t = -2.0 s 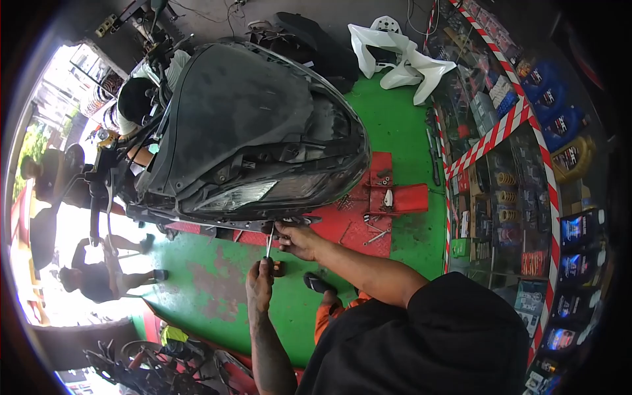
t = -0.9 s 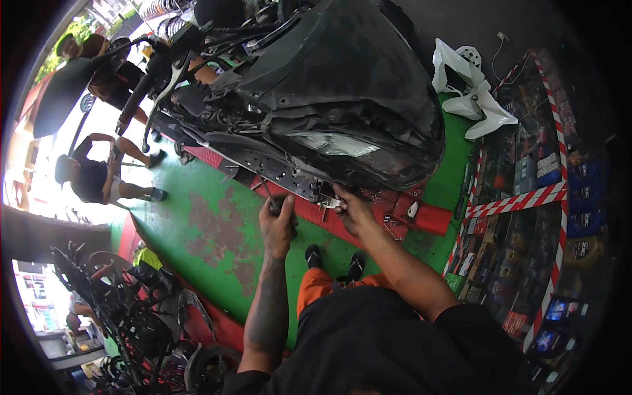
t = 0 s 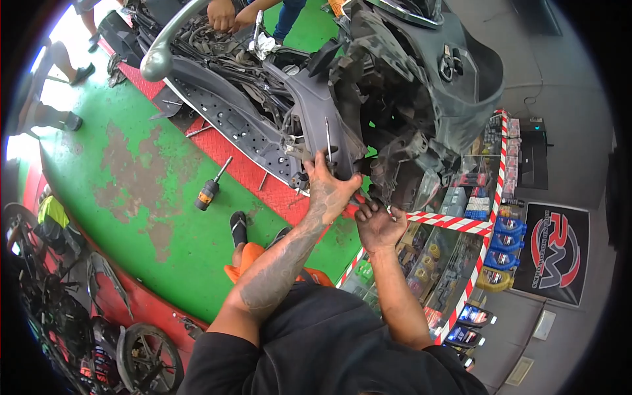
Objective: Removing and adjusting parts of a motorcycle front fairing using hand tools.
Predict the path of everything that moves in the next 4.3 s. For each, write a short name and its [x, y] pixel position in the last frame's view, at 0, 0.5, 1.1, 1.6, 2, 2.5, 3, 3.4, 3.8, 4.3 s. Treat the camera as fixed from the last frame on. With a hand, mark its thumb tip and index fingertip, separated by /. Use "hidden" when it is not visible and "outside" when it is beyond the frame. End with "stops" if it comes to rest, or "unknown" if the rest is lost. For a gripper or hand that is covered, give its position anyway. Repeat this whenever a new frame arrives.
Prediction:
black-handled screwdriver: [329, 153] [312, 152] [364, 50] [315, 154] [341, 147] [269, 212] [276, 263] [311, 274] [366, 235] [435, 168]
left hand: [357, 177]/[329, 151] [338, 162]/[319, 154] [344, 62]/[361, 40] [350, 161]/[318, 144] [364, 169]/[340, 147] [282, 218]/[271, 219] [280, 275]/[274, 271] [316, 283]/[314, 285] [370, 242]/[365, 236] [433, 170]/[436, 164]
right hand: [397, 209]/[380, 197] [406, 235]/[396, 221] [420, 96]/[425, 68] [413, 195]/[459, 166] [390, 190]/[455, 166] [400, 258]/[398, 249] [412, 276]/[415, 270] [454, 233]/[456, 230] [468, 200]/[468, 194] [450, 143]/[449, 145]

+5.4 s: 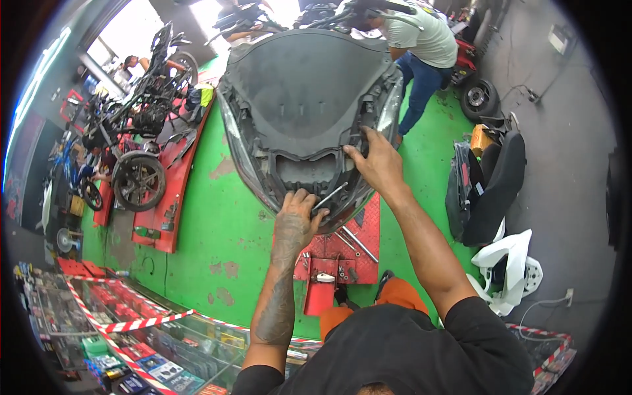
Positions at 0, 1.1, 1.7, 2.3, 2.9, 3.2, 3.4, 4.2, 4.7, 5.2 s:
black-handled screwdriver: [321, 202] [254, 173] [270, 204] [289, 213] [288, 227] [294, 232] [302, 236] [306, 238] [304, 243] [300, 246]
dark grey front fairing cover panel: [306, 94] [306, 94] [306, 94] [295, 87] [303, 92] [301, 89] [302, 89] [306, 80] [314, 75] [317, 68]
left hand: [326, 212]/[315, 202] [271, 177]/[250, 167] [288, 188]/[271, 193] [300, 212]/[295, 208] [296, 218]/[298, 213] [297, 224]/[292, 212] [300, 231]/[290, 216] [309, 235]/[286, 216] [311, 237]/[289, 218] [311, 240]/[289, 214]
right hand: [348, 149]/[366, 129] [359, 143]/[354, 137] [371, 146]/[373, 137] [332, 154]/[286, 121] [328, 146]/[277, 120] [319, 143]/[278, 122] [319, 139]/[277, 121] [320, 136]/[279, 122] [385, 123]/[376, 114] [373, 109]/[373, 116]

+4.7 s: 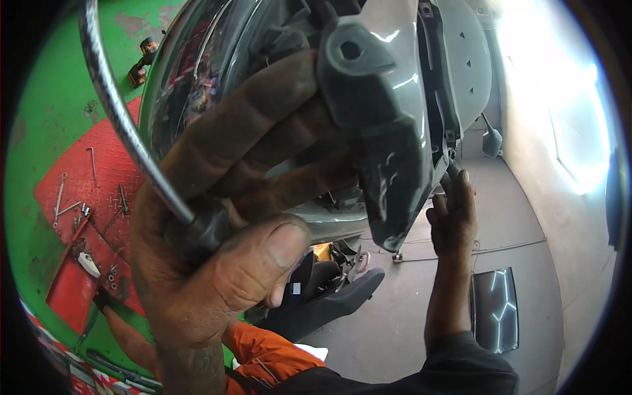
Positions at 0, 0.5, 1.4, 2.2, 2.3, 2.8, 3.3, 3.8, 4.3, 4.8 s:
black-handled screwdriver: [188, 217] [193, 221] [212, 220] [201, 226] [199, 230] [199, 218] [161, 264] [397, 239] [442, 144] [449, 141]
dark grey front fairing cover panel: [449, 69] [454, 72] [458, 76] [465, 83] [462, 82] [448, 89] [379, 63] [418, 58] stops
left hand: [267, 224]/[227, 87] [301, 245]/[289, 71] [273, 197]/[254, 100] [258, 211]/[241, 125] [246, 202]/[215, 125] [233, 195]/[244, 138] [148, 211]/[141, 148] [400, 242]/[368, 199] [444, 158]/[438, 144] [446, 153]/[451, 145]
right hand: [467, 176]/[451, 158] [479, 157]/[442, 155] [487, 150]/[452, 158] [477, 141]/[451, 154] [476, 144]/[449, 157] [461, 154]/[453, 176] [471, 163]/[466, 158] [446, 151]/[461, 136] [443, 163]/[456, 152] [444, 161]/[454, 153]

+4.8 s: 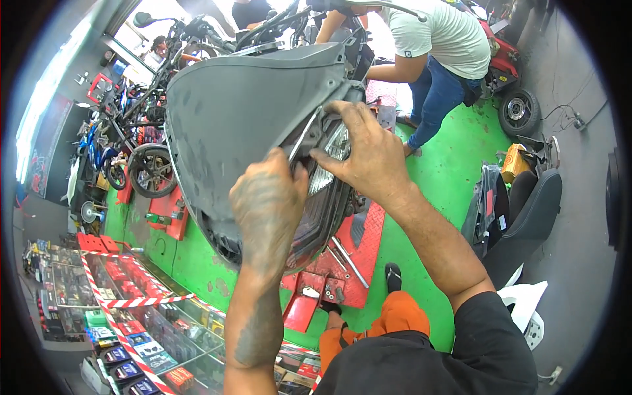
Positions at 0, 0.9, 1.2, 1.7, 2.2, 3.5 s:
black-handled screwdriver: [295, 148] [171, 217] [181, 200] [174, 212] [220, 312] [485, 293]
dark grey front fairing cover panel: [237, 123] [247, 125] [248, 124] [234, 141] [267, 301] [500, 324]
left hand: [297, 169]/[280, 175] [194, 204]/[195, 207] [188, 192]/[191, 192] [180, 201]/[185, 200] [215, 293]/[216, 291] [486, 302]/[485, 298]
right hand: [325, 150]/[338, 108] [334, 92]/[334, 96] [338, 85]/[338, 91] [324, 118]/[327, 124] [353, 240]/[354, 222] [515, 376]/[519, 371]

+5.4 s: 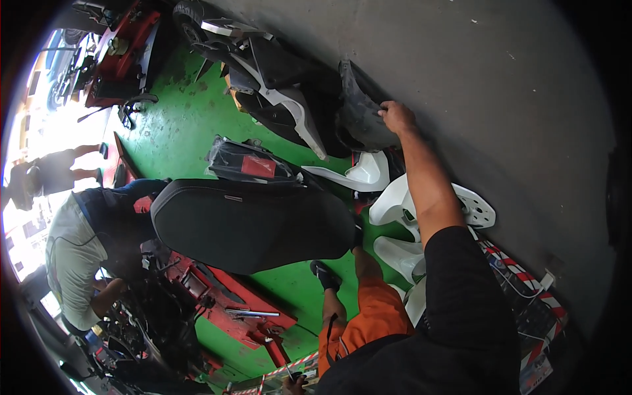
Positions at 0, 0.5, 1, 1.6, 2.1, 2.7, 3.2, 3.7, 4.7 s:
black-handled screwdriver: [292, 379] [299, 379] [330, 379] [331, 378] [341, 380] [353, 374] [363, 373] hidden hidden
dark grey front fairing cover panel: [361, 114] [361, 111] [376, 114] hidden hidden hidden hidden hidden hidden
left hand: [302, 376]/[299, 375] [308, 377]/[307, 374] [337, 376]/[336, 375] [332, 375]/[332, 373] [339, 376]/[340, 374] [349, 372]/[352, 369] [357, 371]/[361, 368] [366, 366]/[362, 363] [350, 362]/[355, 355]
right hand: [381, 113]/[383, 107] [379, 112]/[385, 101] [412, 139]/[415, 149] [268, 326]/[269, 321] [254, 362]/[260, 357] [259, 353]/[264, 353] [267, 329]/[268, 327] [258, 340]/[259, 339] [264, 326]/[266, 323]

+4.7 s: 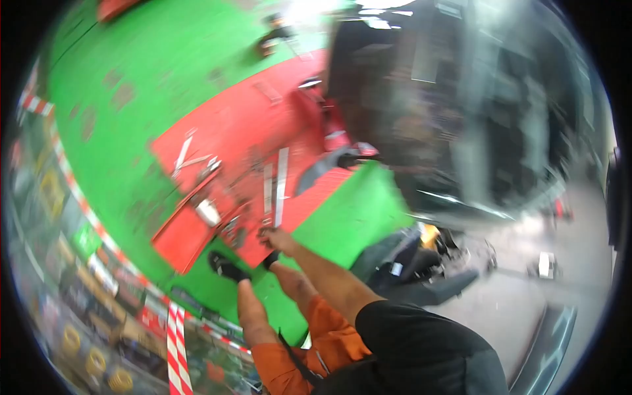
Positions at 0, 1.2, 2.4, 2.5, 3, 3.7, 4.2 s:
black-handled screwdriver: hidden [419, 270] [497, 230] [493, 223] [491, 219] [494, 222] [486, 220]
left hand: [262, 370]/[259, 365] [428, 271]/[416, 265] [495, 201]/[482, 202] [494, 200]/[482, 200] [492, 199]/[481, 193] [483, 201]/[475, 195] [482, 198]/[471, 190]
right hand: [275, 225]/[271, 223] [424, 285]/[406, 273] [494, 222]/[498, 235] [496, 230]/[488, 226] [486, 240]/[489, 225] [486, 242]/[495, 222] [482, 240]/[486, 222]

